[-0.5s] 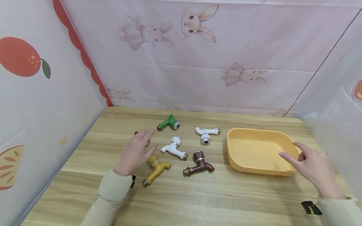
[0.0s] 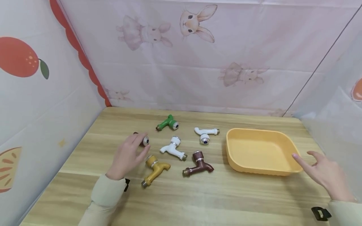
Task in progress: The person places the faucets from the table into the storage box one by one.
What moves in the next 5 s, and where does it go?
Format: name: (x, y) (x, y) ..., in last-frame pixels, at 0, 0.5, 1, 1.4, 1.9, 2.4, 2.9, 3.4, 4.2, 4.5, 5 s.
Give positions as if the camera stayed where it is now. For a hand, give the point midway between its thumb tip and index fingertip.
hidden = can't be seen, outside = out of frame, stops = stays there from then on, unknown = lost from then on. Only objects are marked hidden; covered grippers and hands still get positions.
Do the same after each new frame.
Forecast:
left hand: (146, 141) (142, 143) (134, 139) (133, 136) (132, 133) (133, 132) (133, 136) (135, 138) (135, 140) (135, 138) (134, 136)
right hand: (299, 155) (293, 162) (290, 164) stops

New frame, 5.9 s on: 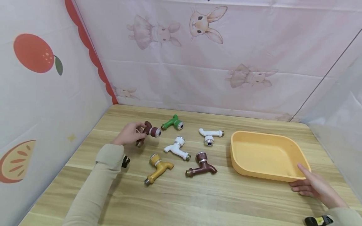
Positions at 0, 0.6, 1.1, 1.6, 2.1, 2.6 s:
dark red-brown faucet: (147, 131) (149, 132) (151, 131) (156, 128) (168, 126) (179, 126)
left hand: (144, 132) (146, 133) (148, 133) (153, 129) (164, 128) (175, 127)

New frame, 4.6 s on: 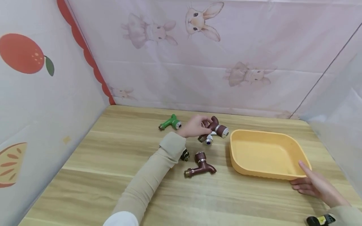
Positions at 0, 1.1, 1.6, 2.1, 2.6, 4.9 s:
dark red-brown faucet: (213, 126) (235, 133) (245, 132) (250, 133) (249, 135) hidden
left hand: (209, 128) (231, 134) (240, 133) (246, 134) (244, 136) unknown

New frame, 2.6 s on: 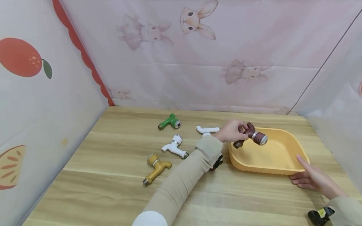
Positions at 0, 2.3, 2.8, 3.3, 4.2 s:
dark red-brown faucet: (249, 132) hidden (283, 151) (277, 154) (277, 154)

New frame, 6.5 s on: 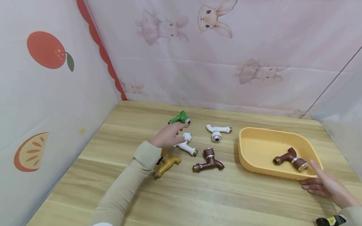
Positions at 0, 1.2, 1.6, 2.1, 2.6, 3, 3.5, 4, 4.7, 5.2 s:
white faucet: (184, 144) (184, 144) (183, 144) (183, 143) (183, 141) (186, 135) (193, 131) (198, 128) (205, 122) hidden
left hand: (185, 133) (182, 139) (182, 140) (181, 137) (182, 134) (184, 129) (190, 125) (194, 122) (200, 119) unknown

